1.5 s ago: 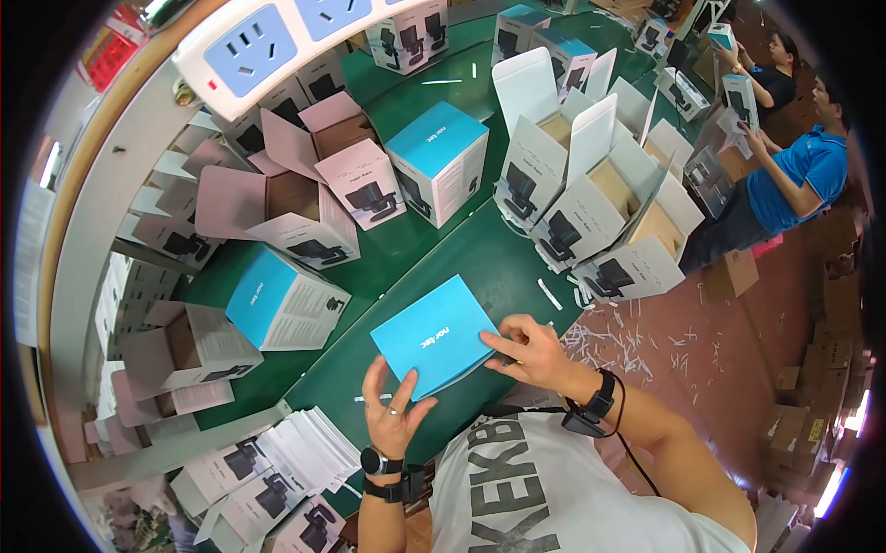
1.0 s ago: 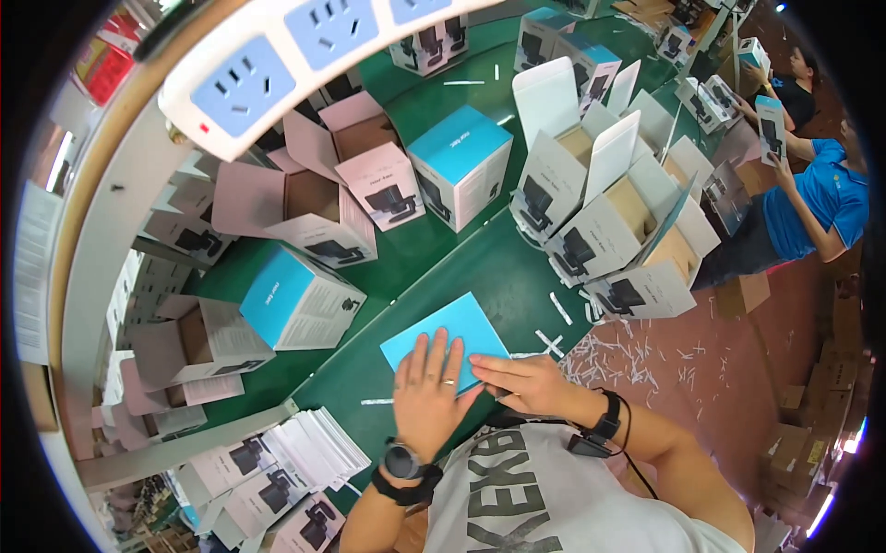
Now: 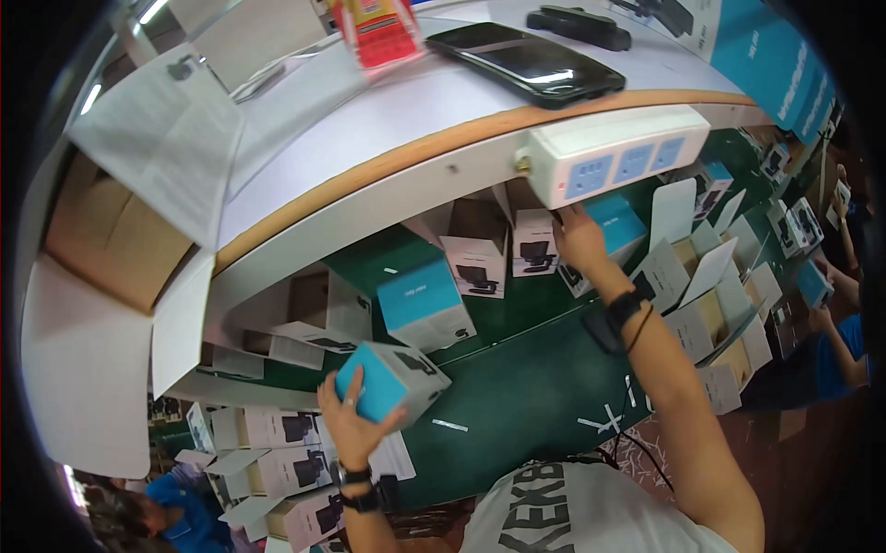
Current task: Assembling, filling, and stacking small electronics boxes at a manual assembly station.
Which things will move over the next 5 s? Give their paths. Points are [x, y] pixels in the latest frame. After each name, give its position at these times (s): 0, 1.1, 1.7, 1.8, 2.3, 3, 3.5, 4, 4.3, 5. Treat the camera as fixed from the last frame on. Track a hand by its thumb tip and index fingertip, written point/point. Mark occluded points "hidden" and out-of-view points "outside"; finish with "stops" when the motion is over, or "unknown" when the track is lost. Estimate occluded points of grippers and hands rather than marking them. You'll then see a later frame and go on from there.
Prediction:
white product box with teal lid: [390, 386] [384, 309] stops
white product box with teal lid: [534, 238] [493, 378] [518, 394] stops
white instruction leaflet: hidden hidden [377, 469] [421, 478] hidden hidden hidden hidden hidden hidden
yellow utility knife: hidden [592, 354] [584, 404] [587, 408] [583, 414] [598, 411] [620, 359] [619, 346] [615, 347] [577, 367]
left hand: [407, 412]/[362, 371] [343, 445]/[328, 441] [371, 476]/[338, 441] [441, 483]/[374, 440] [495, 435]/[459, 403] [518, 449]/[485, 407] [538, 436]/[538, 395] [542, 436]/[541, 395] unknown
right hand: [554, 227]/[554, 210] [562, 358]/[569, 337] [563, 414]/[570, 400] [568, 419]/[570, 402] [559, 420]/[568, 392] [564, 409]/[564, 388] [558, 370]/[564, 360] [554, 364]/[562, 359] [555, 388]/[564, 375] [598, 418]/[600, 405]

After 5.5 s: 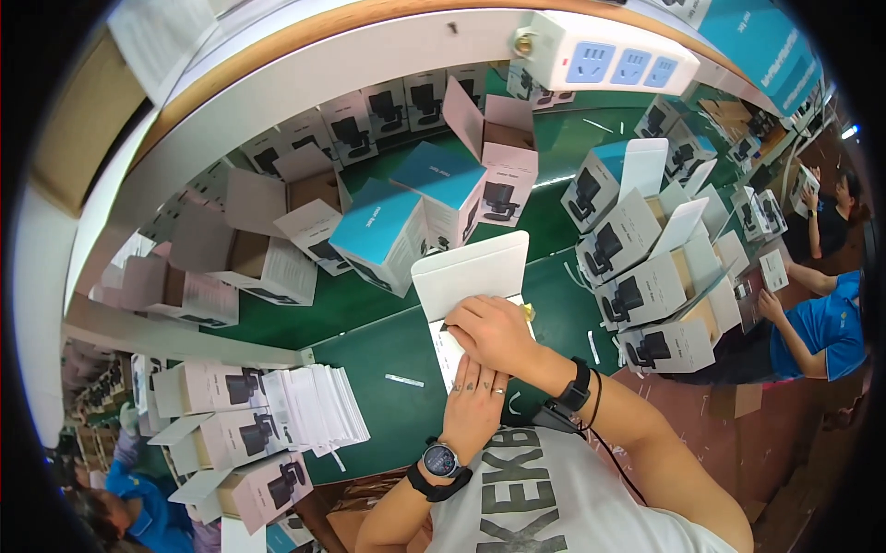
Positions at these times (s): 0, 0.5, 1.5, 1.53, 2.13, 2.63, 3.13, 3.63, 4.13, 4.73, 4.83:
white product box with teal lid: [478, 332] [470, 334] [447, 341] [446, 342] [439, 346] [432, 343] [433, 349] [415, 354] [420, 347] [257, 310] [249, 315]
white product box with teal lid: [507, 166] [507, 166] [507, 166] [507, 166] [507, 166] [507, 166] [507, 166] [507, 166] [507, 166] [523, 203] [518, 207]
yellow utility knife: [527, 312] [503, 328] [516, 374] [515, 376] hidden hidden [493, 385] [511, 365] hidden hidden hidden
left hand: [495, 393]/[501, 363] [492, 392]/[499, 363] [436, 394]/[428, 369] [436, 395]/[429, 371] [474, 390]/[458, 347] [461, 383]/[449, 344] [439, 391]/[421, 333] [509, 382]/[493, 317] [426, 400]/[404, 330] [274, 321]/[235, 313] [260, 315]/[226, 316]
right hand: [450, 335]/[452, 326] [496, 333]/[496, 317] [491, 372]/[496, 341] [491, 371]/[497, 342] [490, 387]/[470, 365] [482, 375]/[473, 357] [476, 380]/[468, 367] [519, 322]/[512, 322] [452, 382]/[442, 361] [545, 170]/[543, 163] [536, 200]/[544, 192]

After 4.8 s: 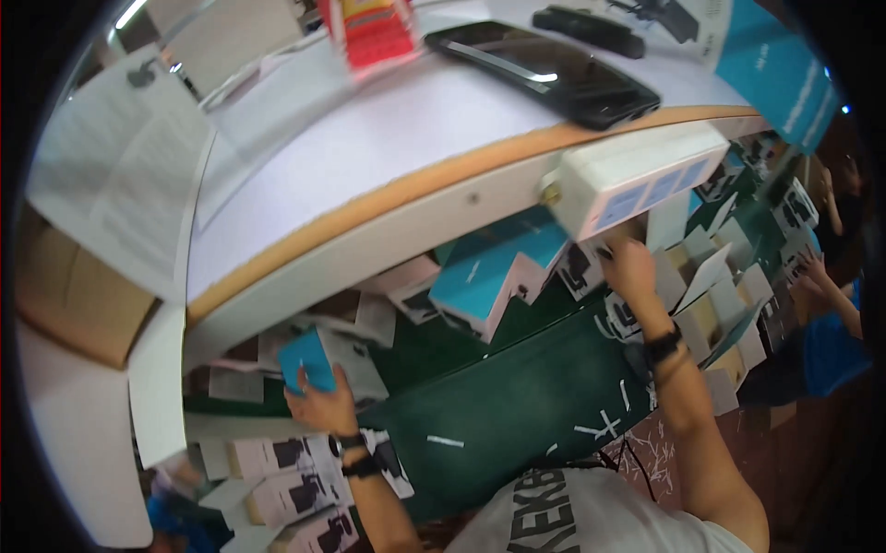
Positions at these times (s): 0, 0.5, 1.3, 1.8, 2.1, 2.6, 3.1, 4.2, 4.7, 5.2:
white product box with teal lid: [330, 368] [349, 357] stops
white product box with teal lid: [588, 263] [558, 369] [528, 402] [534, 401] [529, 408] [544, 411] [544, 420] [550, 419] stops
white instruction leaflet: hidden hidden [372, 485] [499, 431] hidden hidden hidden hidden hidden hidden
yellow utility knife: hidden [551, 426] hidden hidden hidden [621, 435] [616, 402] [611, 379] [603, 381] [594, 383]
left hand: [337, 368]/[297, 368] [348, 407]/[323, 395] [369, 506]/[353, 498] [509, 441]/[473, 417] [509, 435]/[486, 417] [512, 436]/[485, 420] [508, 448]/[487, 433] [584, 453]/[564, 410] unknown
right hand: [602, 256]/[607, 248] [529, 426]/[533, 415] [562, 418]/[576, 395] [565, 415]/[581, 388] [559, 425]/[576, 398] [605, 428]/[601, 411] [600, 400]/[588, 395] [595, 380]/[602, 373] [598, 381]/[607, 378] [575, 395]/[586, 385]

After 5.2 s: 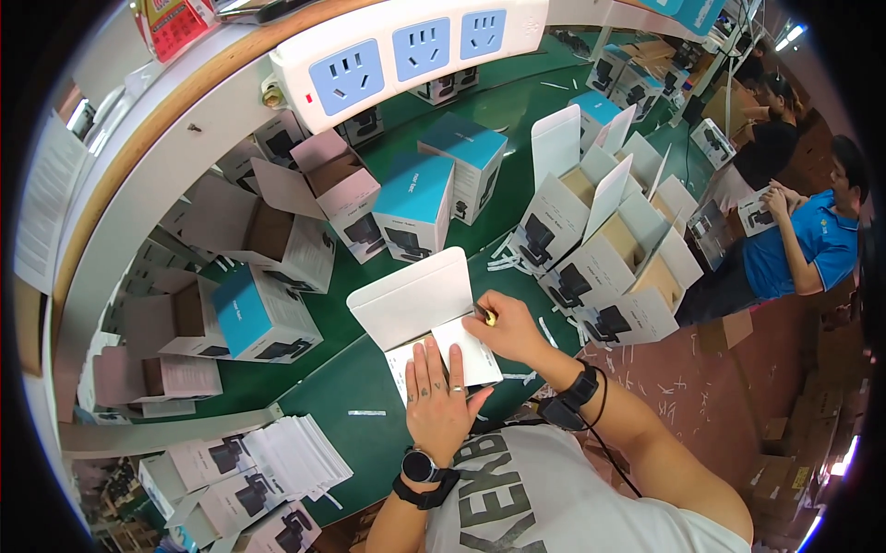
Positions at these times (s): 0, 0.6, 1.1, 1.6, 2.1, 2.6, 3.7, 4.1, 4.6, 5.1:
white product box with teal lid: [442, 355] [434, 365] [392, 384] [394, 385] [388, 397] [379, 429] [361, 416] [357, 432] [350, 446] [323, 313]
yellow utility knife: [487, 317] [484, 359] [384, 379] [428, 370] [515, 339] [472, 428] hidden hidden hidden [530, 450]
left hand: [490, 391]/[453, 348] [461, 411]/[455, 380] [437, 423]/[435, 396] [429, 423]/[429, 394] [420, 428]/[416, 400] [403, 450]/[392, 431] [409, 450]/[379, 400] [403, 447]/[375, 399] [381, 460]/[363, 413] [366, 306]/[326, 265]
right hand: [466, 331]/[480, 319] [474, 364]/[471, 351] [377, 387]/[374, 378] [415, 382]/[411, 358] [503, 337]/[500, 301] [438, 449]/[431, 418] [434, 446]/[407, 427] [418, 449]/[399, 433] [427, 445]/[411, 438] [511, 448]/[508, 445]

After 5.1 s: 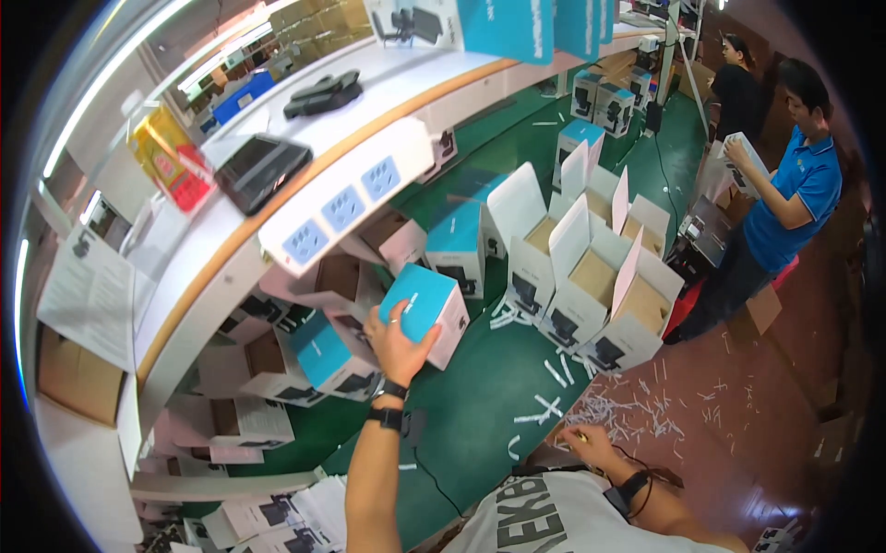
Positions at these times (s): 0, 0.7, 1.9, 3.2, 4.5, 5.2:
white product box with teal lid: [426, 312] [460, 205] [443, 221] stops
white product box with teal lid: [399, 243] [399, 243] [449, 384] [427, 417] stops
yellow utility knife: [581, 437] hidden hidden [553, 429] [489, 370] [531, 394]
left hand: [438, 332]/[406, 304] [494, 205]/[485, 197] [435, 401]/[412, 391] [407, 438]/[369, 414] [484, 441]/[446, 410] [480, 445]/[446, 422]
right hand: [565, 437]/[562, 437] [617, 418]/[615, 417] [480, 386]/[485, 366] [535, 424]/[528, 425] [476, 376]/[481, 372] [516, 416]/[514, 404]

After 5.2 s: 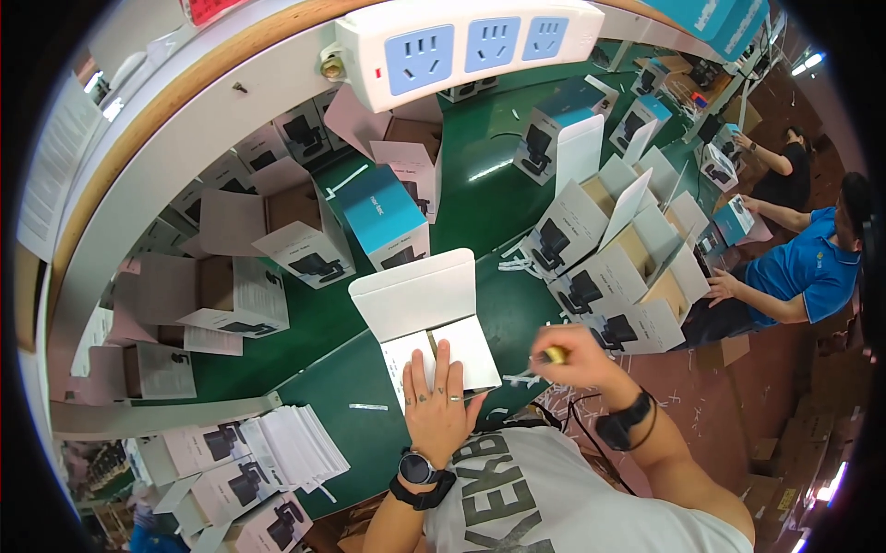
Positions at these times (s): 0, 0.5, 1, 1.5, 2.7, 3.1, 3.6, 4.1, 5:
white product box with teal lid: [439, 358] [428, 360] [426, 362] [424, 364] [402, 383] [396, 382] [396, 389] [229, 368] [212, 368]
open white product box: [410, 159] [410, 159] [410, 159] [410, 159] [410, 159] [410, 159] [410, 159] [397, 184] [378, 227]
yellow utility knife: [554, 355] [484, 324] [401, 376] [526, 307] [468, 428] [469, 414] [466, 412] [464, 338] [459, 205]
left hand: [481, 394]/[454, 361] [468, 399]/[456, 374] [468, 407]/[456, 382] [455, 398]/[448, 367] [424, 428]/[407, 394] [433, 423]/[418, 383] [428, 425]/[403, 373] [233, 387]/[191, 350] [268, 403]/[238, 393]
right hand: [533, 374]/[532, 360] [410, 350]/[411, 340] [391, 375]/[392, 366] [503, 310]/[504, 274] [462, 422]/[438, 401] [458, 410]/[440, 399] [450, 419]/[434, 410] [421, 210]/[425, 217] [432, 204]/[440, 193]

